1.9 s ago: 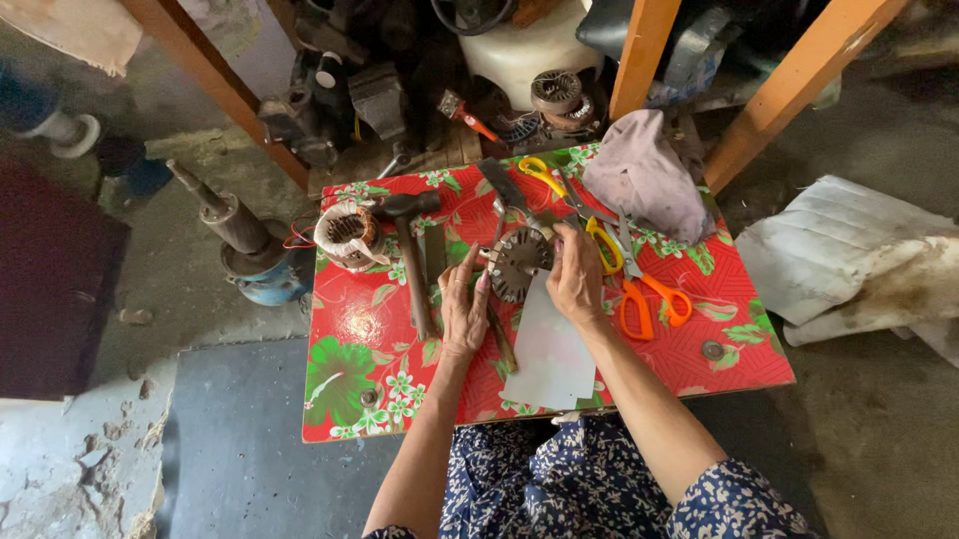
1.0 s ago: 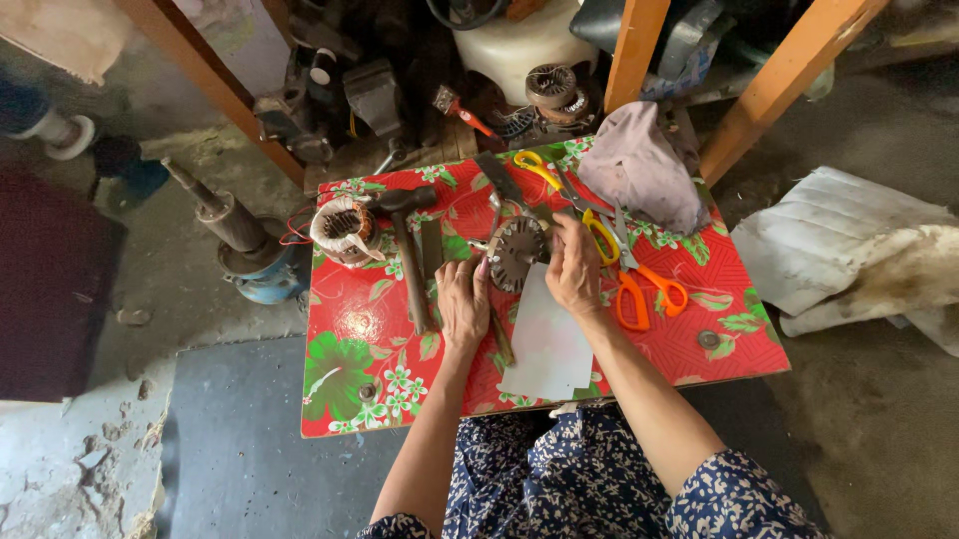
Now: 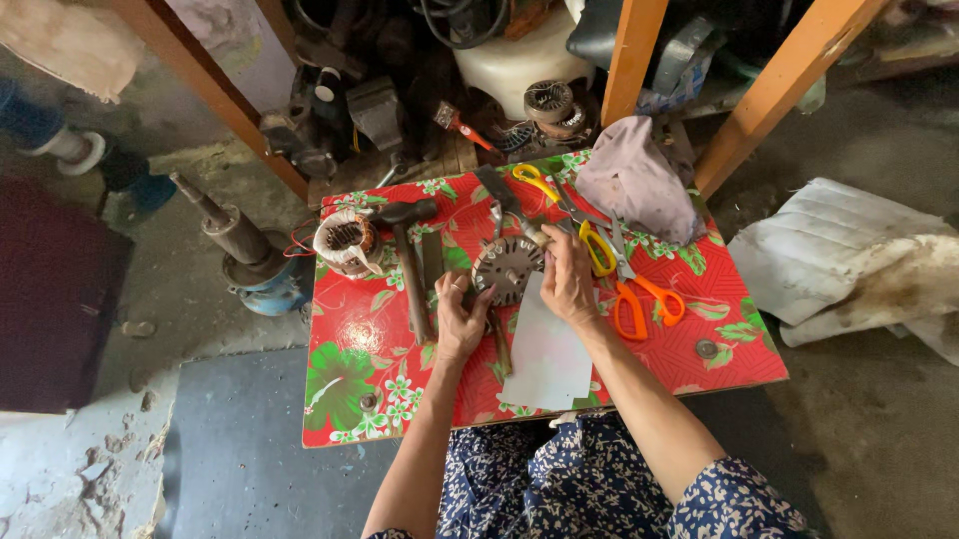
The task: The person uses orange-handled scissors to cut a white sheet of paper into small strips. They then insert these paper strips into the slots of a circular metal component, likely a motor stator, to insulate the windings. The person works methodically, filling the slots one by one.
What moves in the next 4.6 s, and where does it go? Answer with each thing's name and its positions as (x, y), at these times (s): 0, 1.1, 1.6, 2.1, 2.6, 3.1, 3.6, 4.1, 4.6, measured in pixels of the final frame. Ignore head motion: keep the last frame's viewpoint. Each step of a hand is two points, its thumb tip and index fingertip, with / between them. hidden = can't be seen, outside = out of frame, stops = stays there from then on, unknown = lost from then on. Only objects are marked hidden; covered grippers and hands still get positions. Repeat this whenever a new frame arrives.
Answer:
right hand: (551, 254)/(548, 225) (546, 269)/(569, 231) (538, 273)/(557, 219) (517, 264)/(522, 205) (519, 260)/(510, 191) (499, 269)/(470, 204) (501, 283)/(493, 203) (494, 263)/(487, 245) (489, 259)/(486, 251)

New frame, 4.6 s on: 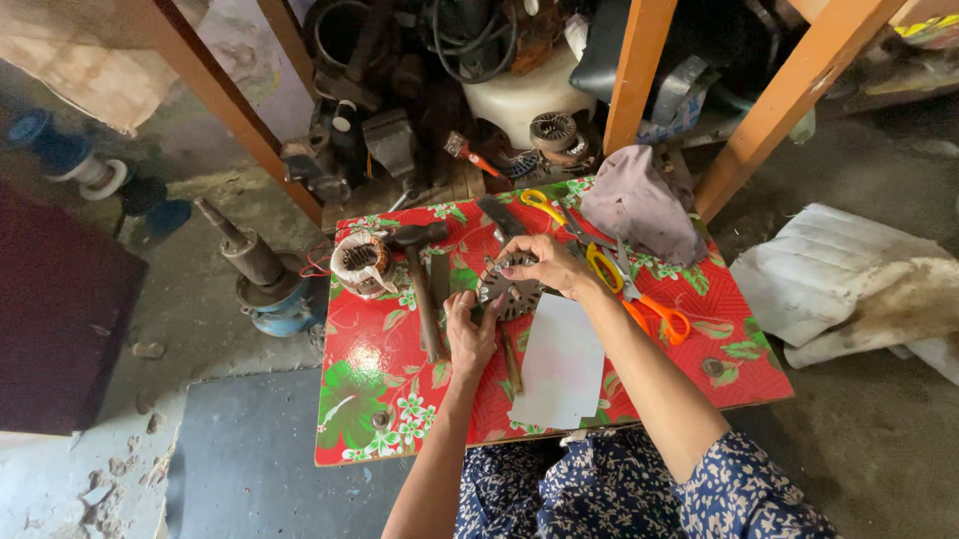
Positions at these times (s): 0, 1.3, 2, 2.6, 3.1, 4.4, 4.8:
small white paper strip: hidden hidden hidden hidden (512, 262) (518, 278) (522, 285)
left hand: (500, 301)/(479, 303) (501, 301)/(480, 301) (500, 301)/(479, 301) (502, 299)/(480, 305) (500, 301)/(480, 306) (511, 290)/(512, 288) (511, 284)/(512, 293)
right hand: (501, 273)/(499, 266) (504, 271)/(499, 266) (509, 270)/(500, 256) (511, 269)/(503, 262) (511, 260)/(521, 267) (529, 280)/(531, 286) (523, 295)/(527, 272)

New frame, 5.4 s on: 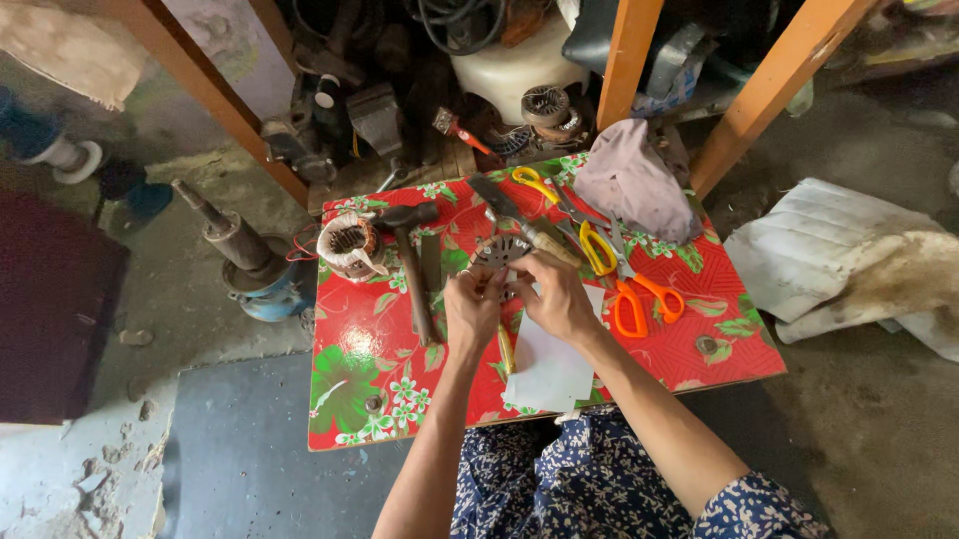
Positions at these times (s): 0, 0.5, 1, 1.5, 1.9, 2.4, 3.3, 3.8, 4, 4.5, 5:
small white paper strip: (509, 277) (509, 276) (495, 279) (495, 278) (495, 250) (498, 253) (498, 249) (487, 255) (484, 254) hidden hidden
left hand: (501, 274)/(501, 276) (502, 273)/(507, 273) (487, 269)/(492, 276) (480, 270)/(491, 278) (475, 285)/(458, 267) (493, 295)/(470, 284) (492, 294)/(470, 282) (485, 290)/(470, 290) stops
right hand: (514, 281)/(513, 265) (513, 277)/(515, 272) (502, 294)/(501, 277) (506, 277)/(504, 272) (502, 249)/(505, 246) (501, 248)/(506, 246) (499, 245)/(504, 245) (492, 248)/(500, 249) (484, 251)/(497, 251) (490, 258)/(480, 243) (492, 255)/(488, 239)

